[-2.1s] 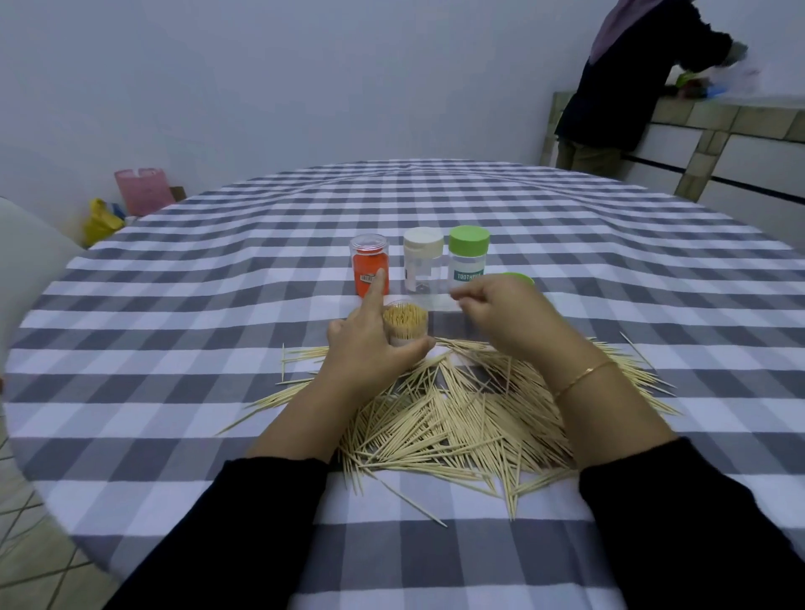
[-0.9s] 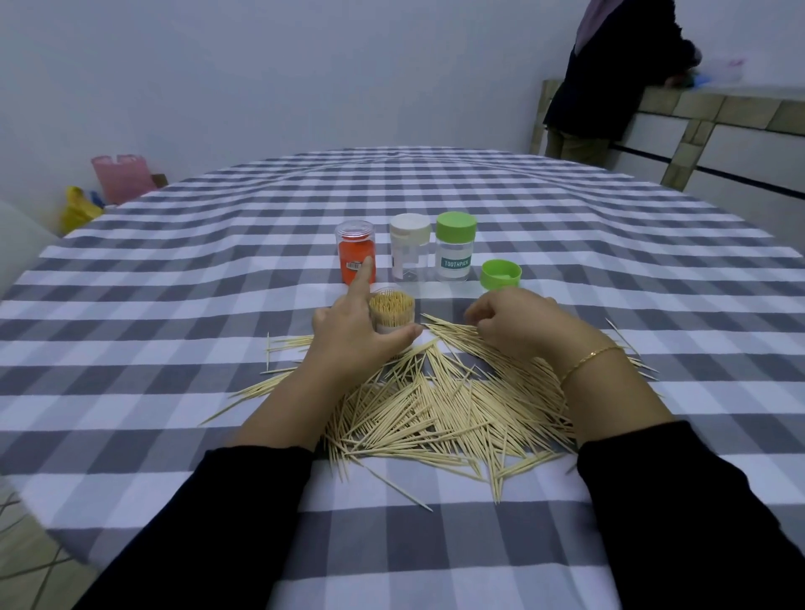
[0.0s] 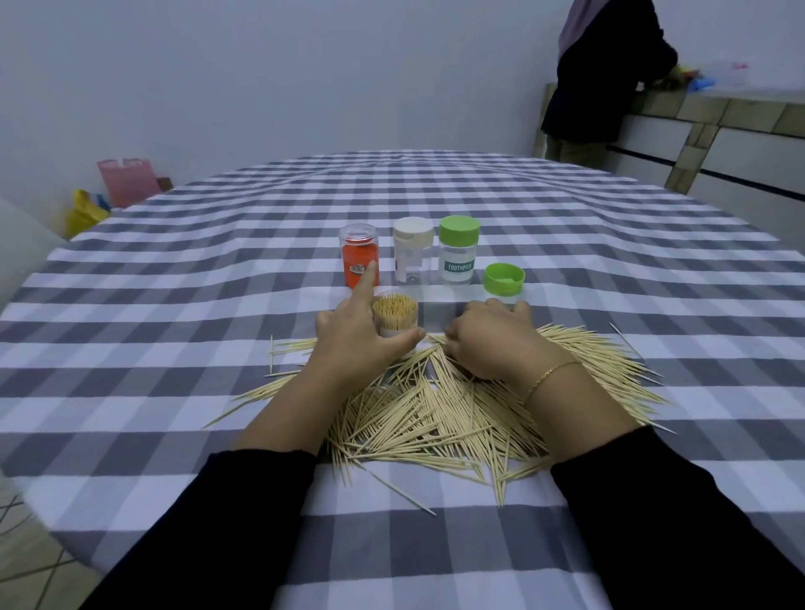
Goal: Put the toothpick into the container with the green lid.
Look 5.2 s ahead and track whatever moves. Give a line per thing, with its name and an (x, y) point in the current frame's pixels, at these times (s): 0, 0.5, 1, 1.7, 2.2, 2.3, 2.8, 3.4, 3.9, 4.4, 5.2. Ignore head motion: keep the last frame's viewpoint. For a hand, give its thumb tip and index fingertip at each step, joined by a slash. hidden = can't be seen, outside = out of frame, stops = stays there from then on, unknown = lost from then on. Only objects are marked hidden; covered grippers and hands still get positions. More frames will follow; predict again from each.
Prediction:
small bunch of toothpicks: hidden (438, 325) (444, 267) (415, 266) (413, 294) (409, 297) (402, 297) (402, 296) hidden hidden hidden
left hand: (425, 322)/(372, 253) (424, 322)/(370, 254) (425, 322)/(370, 256) (426, 319)/(369, 252) (429, 317)/(371, 252) (427, 318)/(373, 254) (426, 326)/(419, 259) (428, 323)/(399, 245) (425, 313)/(418, 280) (426, 326)/(426, 281) (420, 325)/(396, 246)
right hand: (448, 336)/(451, 332) (458, 324)/(450, 319) (439, 259)/(421, 270) (408, 272)/(395, 282) (407, 298)/(394, 293) (409, 292)/(401, 271) (394, 285)/(402, 223) (417, 282)/(424, 242) (417, 288)/(409, 270) (469, 295)/(463, 293) (484, 324)/(472, 329)

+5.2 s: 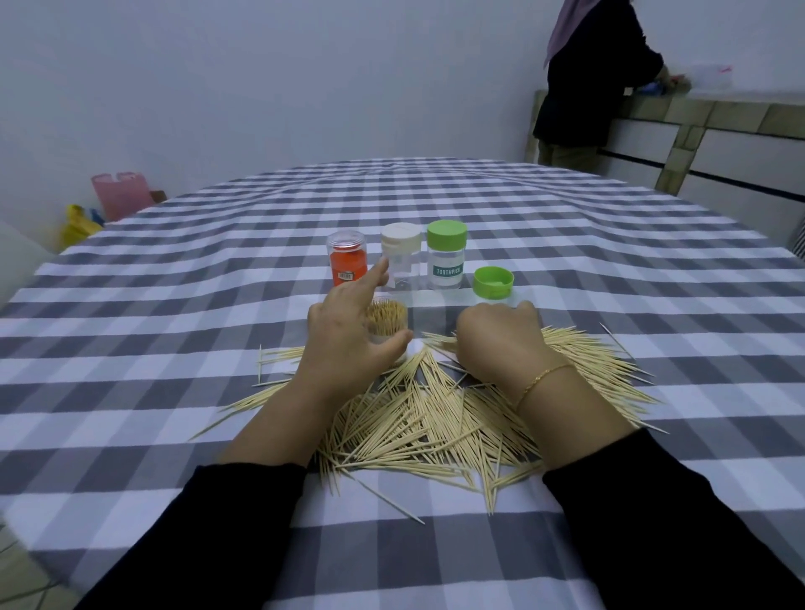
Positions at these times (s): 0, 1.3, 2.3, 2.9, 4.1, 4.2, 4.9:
small bunch of toothpicks: (447, 342) (427, 255) (399, 289) (399, 297) hidden hidden hidden
left hand: (409, 330)/(382, 251) (412, 324)/(369, 252) (409, 331)/(383, 247) (388, 321)/(396, 255) (416, 323)/(358, 264) (417, 323)/(359, 266) (413, 331)/(389, 270)
right hand: (473, 328)/(462, 332) (427, 245)/(410, 249) (386, 297)/(380, 296) (382, 301)/(407, 235) (417, 299)/(381, 287) (421, 296)/(383, 288) (415, 280)/(388, 291)

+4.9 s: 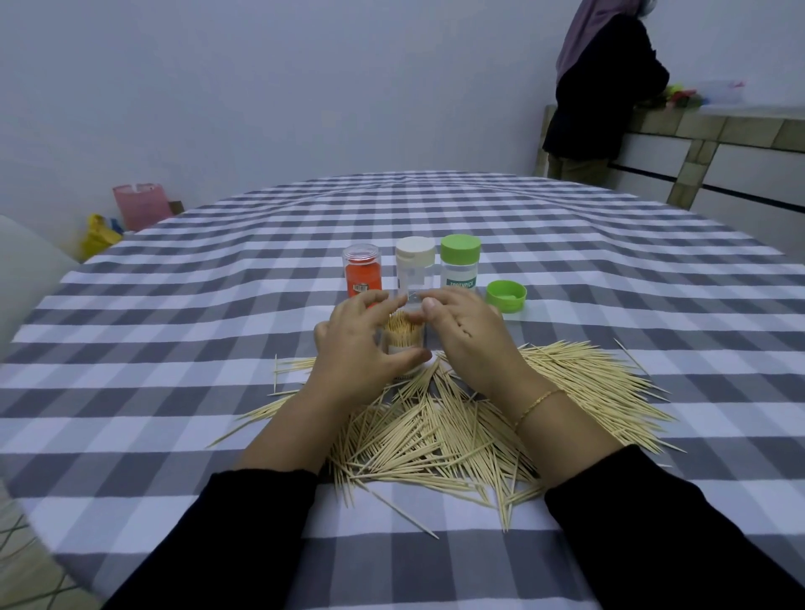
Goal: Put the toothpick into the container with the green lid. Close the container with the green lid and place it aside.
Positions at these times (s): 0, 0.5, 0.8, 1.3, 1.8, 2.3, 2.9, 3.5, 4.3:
clear toothpick container with green label: (402, 341) (402, 341) (402, 341) (401, 341) (412, 342) (416, 345) (413, 343) (414, 342) (427, 331)
green screw lid: (506, 297) (506, 297) (504, 293) (439, 318) (413, 315) (416, 314) (413, 313) (413, 313) (427, 304)
left hand: (427, 344)/(404, 283) (426, 346)/(412, 290) (427, 344)/(419, 289) (422, 341)/(389, 300) (426, 344)/(388, 283) (424, 351)/(389, 292) (428, 337)/(387, 290) (436, 346)/(411, 312) (439, 330)/(422, 300)
right hand: (430, 294)/(403, 304) (473, 301)/(479, 272) (487, 308)/(497, 298) (434, 330)/(422, 285) (398, 321)/(391, 289) (380, 332)/(403, 276) (407, 320)/(435, 237) (403, 319)/(430, 246) (411, 329)/(426, 268)

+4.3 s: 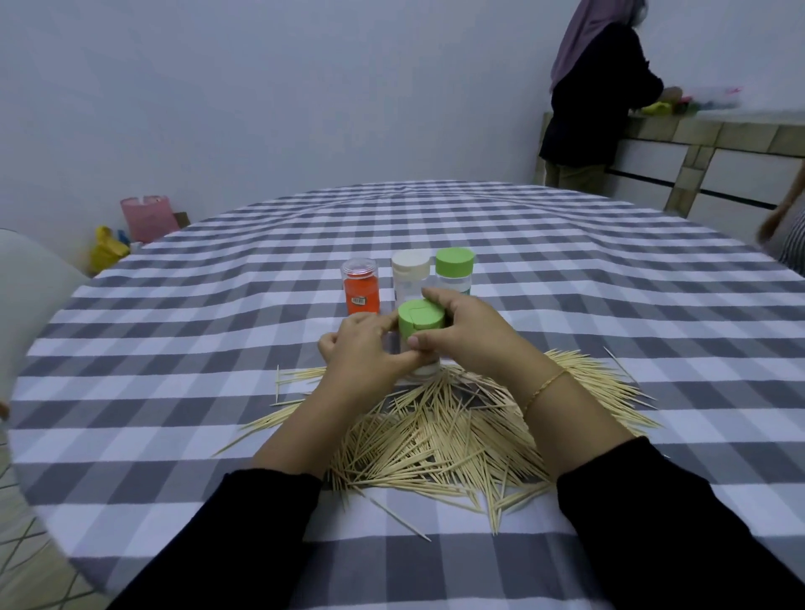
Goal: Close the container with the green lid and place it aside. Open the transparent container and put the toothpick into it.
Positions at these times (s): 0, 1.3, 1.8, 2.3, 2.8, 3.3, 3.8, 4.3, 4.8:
clear toothpick container with green label: (421, 342) (504, 287) stops
green screw lid: (421, 316) (507, 259) stops
clear toothpick container with green label: (454, 284) (466, 287) (392, 346) (388, 359) (389, 359) (394, 355) (409, 349) stops
green screw lid: (454, 262) (465, 260) (397, 309) (388, 327) (383, 326) (388, 322) (462, 310) stops
left hand: (433, 341)/(418, 312) (481, 276)/(467, 241) (414, 334)/(394, 269) (404, 357)/(369, 295) (412, 367)/(369, 313) (426, 363)/(378, 315) (434, 356)/(400, 326) stops
right hand: (407, 340)/(421, 281) (505, 262)/(520, 225) (381, 320)/(401, 284) (376, 341)/(394, 298) (373, 336)/(373, 311) (389, 334)/(361, 288) (456, 314)/(471, 300) (488, 360)/(482, 356) (488, 376)/(489, 364)

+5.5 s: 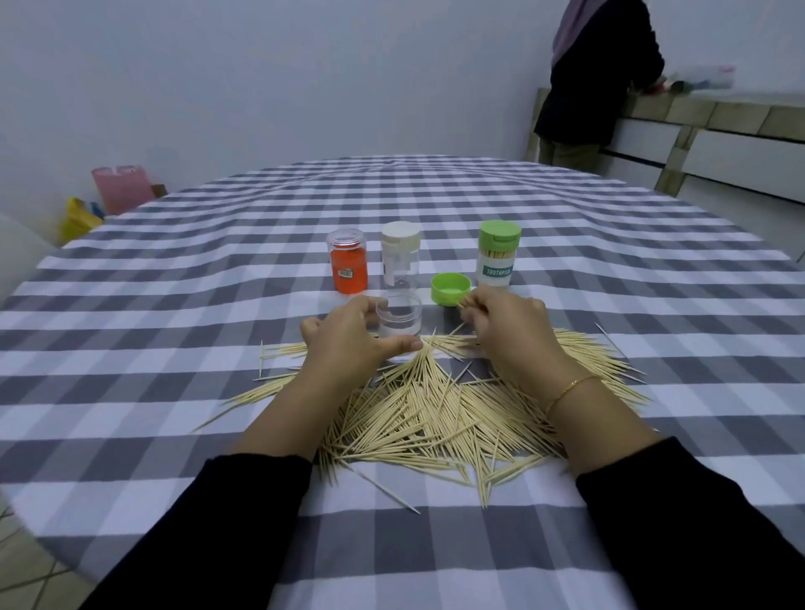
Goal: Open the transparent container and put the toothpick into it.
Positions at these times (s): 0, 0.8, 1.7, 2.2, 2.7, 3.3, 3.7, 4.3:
small bunch of toothpicks: (464, 322) (427, 255) (397, 324) (397, 324) hidden hidden hidden hidden
small bunch of toothpicks: hidden hidden hidden hidden (311, 356) (319, 335) (325, 322) (352, 252)
left hand: (426, 330)/(386, 295) (429, 328)/(388, 295) (300, 329)/(323, 324) (286, 402)/(299, 339) (301, 356)/(316, 344) (301, 342)/(305, 346) (313, 327)/(312, 329) (358, 250)/(370, 250)
right hand: (465, 301)/(460, 309) (426, 237)/(416, 242) (409, 281)/(401, 265) (391, 304)/(399, 261) (379, 312)/(394, 265) (380, 315)/(395, 265) stops

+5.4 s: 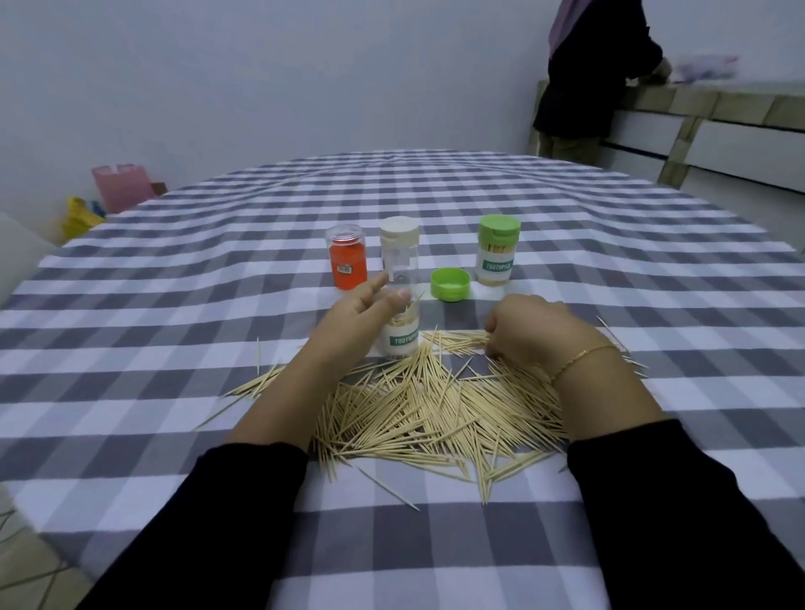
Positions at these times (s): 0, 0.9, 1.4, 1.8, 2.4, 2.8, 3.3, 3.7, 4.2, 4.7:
small bunch of toothpicks: (475, 342) (457, 293) (455, 273) (451, 247) (442, 235) (429, 267) (408, 292) (401, 301) hidden hidden
left hand: (408, 291)/(394, 269) (420, 326)/(392, 293) (421, 325)/(394, 295) (424, 327)/(398, 297) (425, 327)/(399, 300) (426, 328)/(406, 304) (426, 330)/(404, 313) (423, 327)/(395, 263) (420, 328)/(395, 263) (421, 330)/(385, 264)
right hand: (484, 343)/(491, 338) (451, 283)/(439, 292) (458, 253)/(450, 256) (457, 228)/(453, 224) (449, 213)/(443, 207) (433, 247)/(425, 246) (405, 278)/(398, 275) (409, 276)/(399, 264) (417, 268)/(405, 263) (468, 327)/(450, 320)

